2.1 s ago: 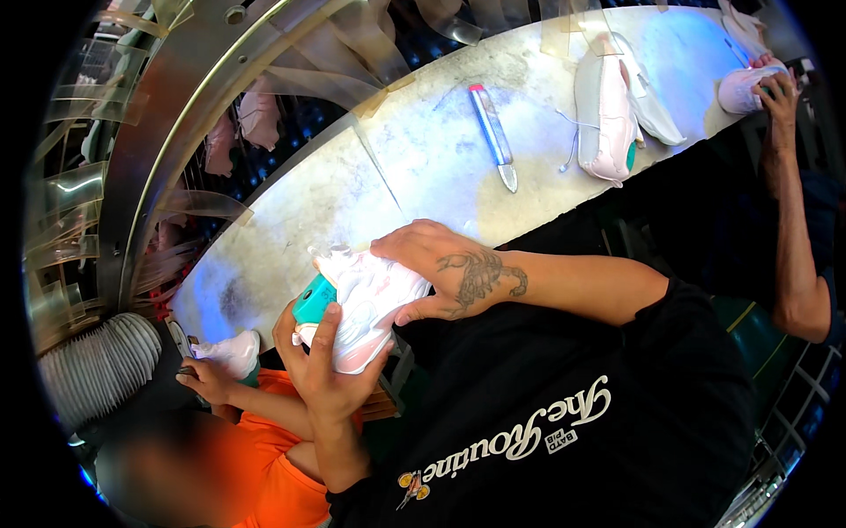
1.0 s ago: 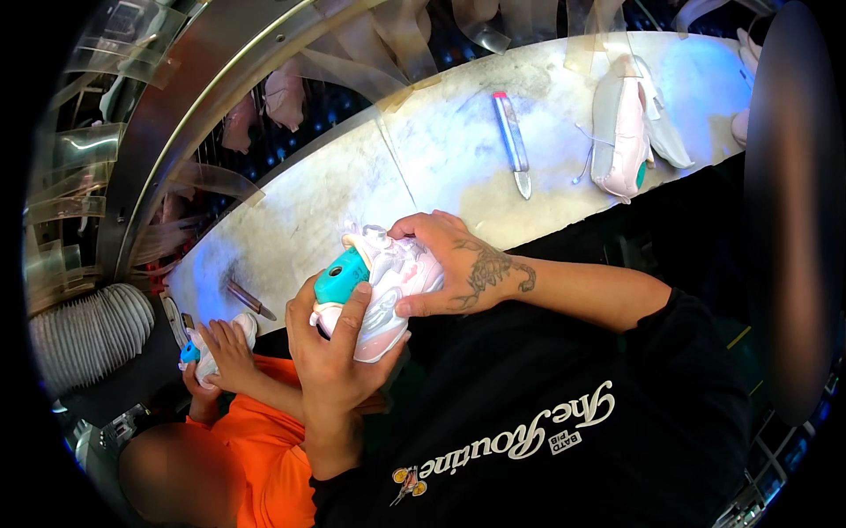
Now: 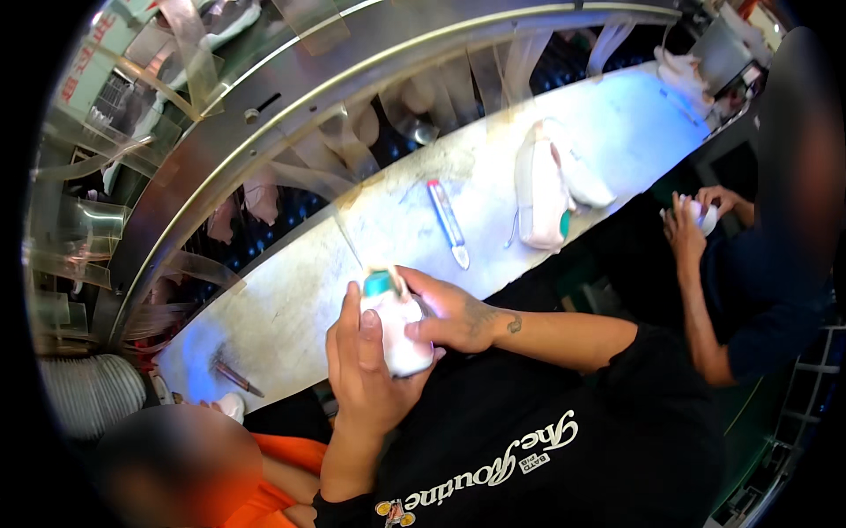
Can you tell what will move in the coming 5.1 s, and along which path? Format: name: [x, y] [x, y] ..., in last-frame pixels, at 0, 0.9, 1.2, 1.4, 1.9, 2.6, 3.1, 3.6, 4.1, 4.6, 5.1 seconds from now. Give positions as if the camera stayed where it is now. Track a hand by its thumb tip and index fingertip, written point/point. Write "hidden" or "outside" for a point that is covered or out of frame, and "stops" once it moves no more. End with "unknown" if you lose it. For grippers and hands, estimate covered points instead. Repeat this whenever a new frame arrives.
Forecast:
pink sneaker with white sole on a teal last: [395, 321] [379, 285] [373, 288] [377, 290] [380, 293] [379, 291] [380, 302] [378, 306] [379, 307] [379, 303] [386, 309]
blue-handled scraper tool with pink end: [448, 223] [425, 241] [424, 261] [436, 266] [453, 250] [401, 251] [416, 250] [426, 241] [448, 249] [453, 261] [441, 274]
left hand: [430, 348]/[358, 303] [410, 316]/[356, 264] [411, 310]/[357, 262] [406, 307]/[359, 260] [402, 319]/[367, 273] [402, 316]/[373, 272] [424, 303]/[376, 276] [425, 304]/[377, 276] [424, 304]/[380, 278] [428, 302]/[382, 272] [438, 320]/[395, 289]
right hand: [404, 329]/[382, 272] [412, 183]/[415, 218] [417, 204]/[420, 243] [418, 231]/[434, 264] [441, 212]/[451, 239] [387, 269]/[397, 236] [374, 221]/[403, 252] [395, 208]/[419, 243] [430, 203]/[439, 240] [446, 211]/[446, 243] [406, 257]/[427, 279]

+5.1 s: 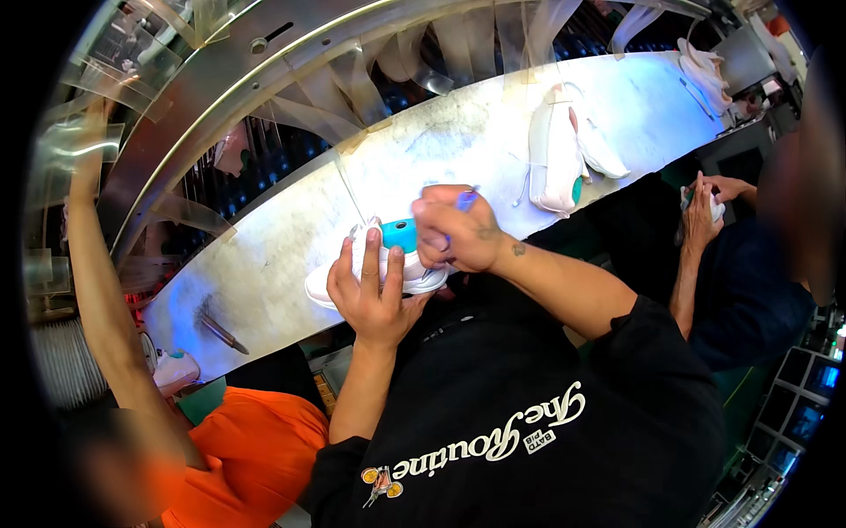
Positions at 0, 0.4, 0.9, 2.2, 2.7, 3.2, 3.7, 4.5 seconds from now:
pink sneaker with white sole on a teal last: [383, 264] [381, 276] [356, 294] [380, 238] [386, 276] [339, 279] [314, 249] [352, 244]
blue-handled scraper tool with pink end: [451, 227] [466, 159] [450, 202] [450, 202] [450, 202] [450, 202] [468, 187] [474, 195]
left hand: [437, 279]/[396, 242] [433, 292]/[381, 256] [402, 338]/[321, 286] [391, 275]/[344, 218] [381, 325]/[343, 222] [312, 287]/[311, 242] [308, 294]/[283, 276] [357, 284]/[338, 261]
right hand: [412, 207]/[432, 233] [426, 168]/[453, 178] [390, 323]/[335, 252] [395, 263]/[391, 181] [410, 323]/[357, 221] [345, 286]/[336, 209] [452, 196]/[459, 178] [372, 300]/[373, 220]

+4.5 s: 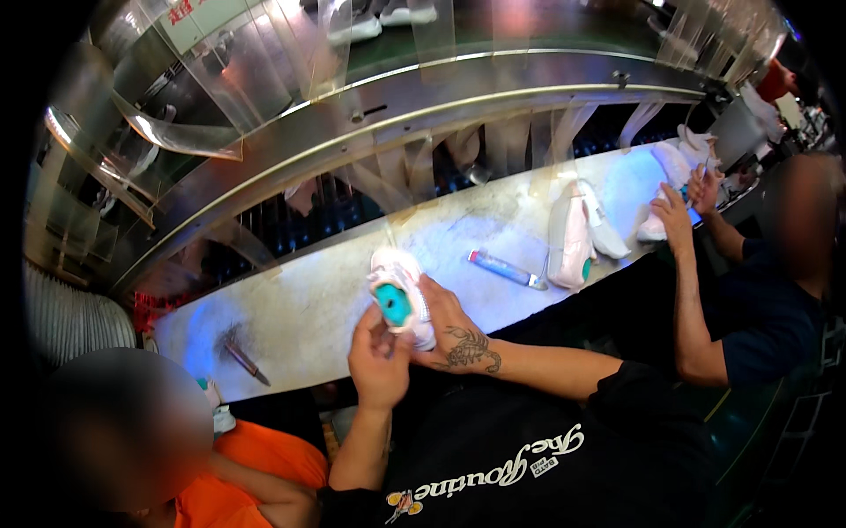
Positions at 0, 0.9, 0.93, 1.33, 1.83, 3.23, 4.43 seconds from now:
pink shoe upper on a teal last: hidden hidden hidden hidden hidden [369, 311] [388, 348]
white shoe sole: hidden hidden hidden hidden [429, 12] [383, 28] [451, 312]
left hand: [400, 331]/[385, 310] [394, 333]/[377, 322] [395, 332]/[377, 321] [436, 215]/[440, 197] [483, 145]/[467, 133] [381, 354]/[354, 325] [391, 310]/[383, 300]
right hand: [408, 349]/[421, 280] outside outside [433, 37]/[451, 28] [446, 40]/[463, 16] [390, 65]/[401, 39] [460, 318]/[452, 297]

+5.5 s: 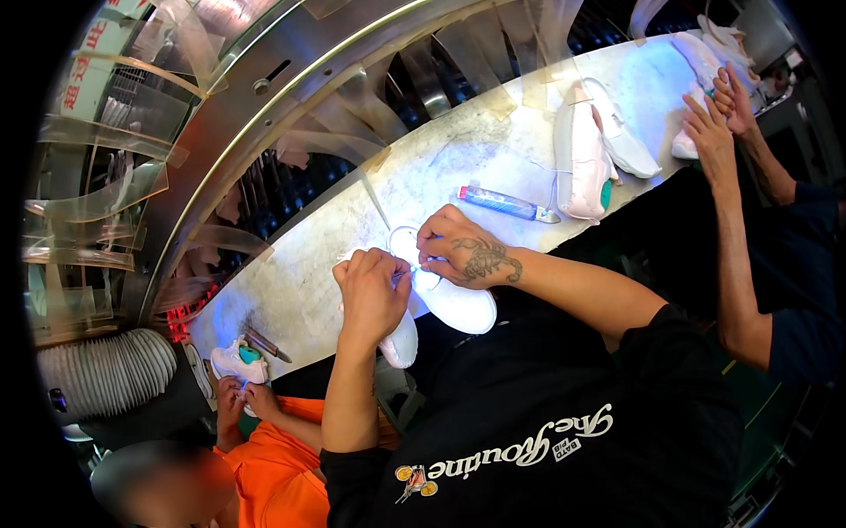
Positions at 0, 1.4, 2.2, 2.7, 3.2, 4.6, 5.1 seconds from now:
white shoe sole: [443, 281] [441, 282] [443, 285] [426, 290] [424, 290] [427, 293] [426, 283]
left hand: [408, 278]/[405, 270] [393, 270]/[385, 256] [400, 272]/[398, 268] [400, 275]/[399, 268] [398, 279]/[398, 272] [396, 277]/[400, 278] [375, 300]/[355, 291]
right hand: [428, 269]/[427, 262] [438, 273]/[426, 257] [431, 267]/[427, 261] [422, 271]/[416, 264] [420, 271]/[421, 266] [419, 274]/[417, 264] [445, 274]/[433, 245]

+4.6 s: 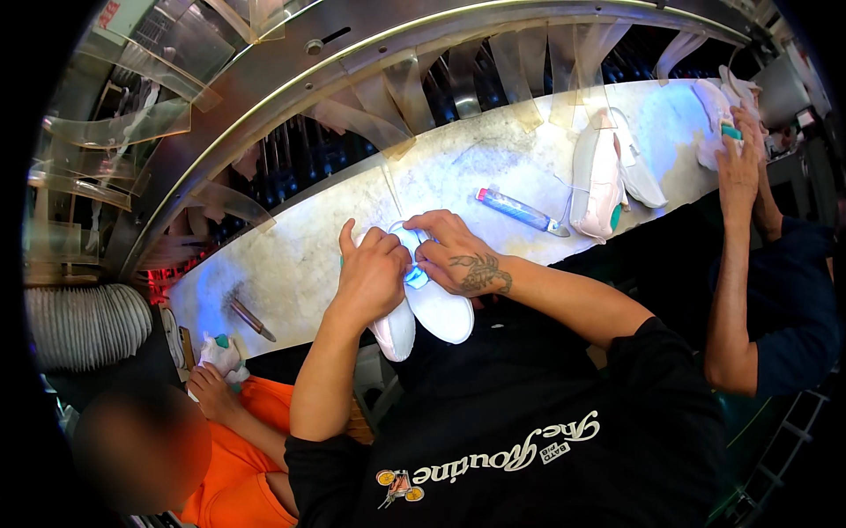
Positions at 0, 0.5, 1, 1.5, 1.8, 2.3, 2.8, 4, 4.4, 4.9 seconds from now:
pink shoe upper on a teal last: [389, 314] [383, 294] [371, 290] [414, 282] [439, 292] [433, 296] [435, 301] [434, 289] stops
white shoe sole: [431, 286] [434, 276] [430, 288] [440, 345] [465, 355] [459, 355] [458, 353] [435, 351] [445, 344] [453, 328]
left hand: [401, 267]/[404, 269] [379, 286]/[360, 273] [366, 345]/[342, 327] [398, 343]/[391, 297] [463, 370]/[437, 348] [452, 369]/[435, 354] [448, 358]/[430, 349] [457, 358]/[413, 321] [470, 350]/[425, 300] [468, 331]/[424, 329]
right hand: [425, 267]/[425, 257] [453, 270]/[447, 239] [430, 359]/[417, 345] [446, 338]/[447, 323] [473, 358]/[473, 340] [465, 353]/[467, 338] [459, 352]/[468, 342] [434, 348]/[463, 309] [444, 328]/[435, 302] [465, 343]/[445, 300]

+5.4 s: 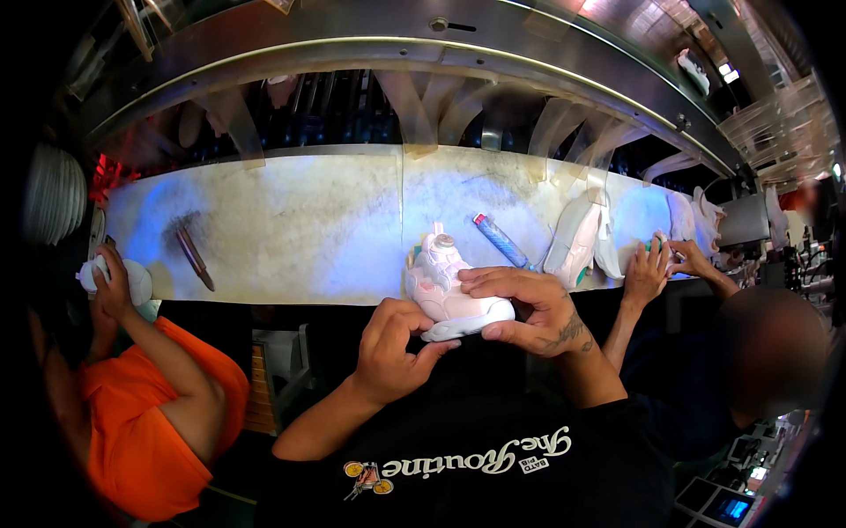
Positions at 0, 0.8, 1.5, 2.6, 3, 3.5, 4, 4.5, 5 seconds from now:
pink shoe upper on a teal last: [452, 282] [454, 282] [460, 278] [474, 281] [473, 276] [439, 281] [426, 295] [432, 306] [401, 299]
white shoe sole: [461, 326] [469, 326] [473, 318] [475, 318] [468, 311] [447, 310] [418, 340] [422, 359] [386, 350]
left hand: [456, 342]/[427, 324] [462, 339]/[434, 326] [464, 332]/[441, 318] [470, 310]/[466, 254] [475, 308]/[462, 250] [435, 316]/[412, 251] [393, 337]/[402, 298] [434, 369]/[415, 325] [413, 375]/[372, 317]
right hand: [484, 336]/[472, 291] [486, 340]/[478, 295] [479, 326]/[484, 285] [496, 321]/[511, 262] [485, 311]/[503, 262] [469, 328]/[467, 268] [415, 360]/[439, 334] [432, 375]/[443, 353] [400, 359]/[412, 333]

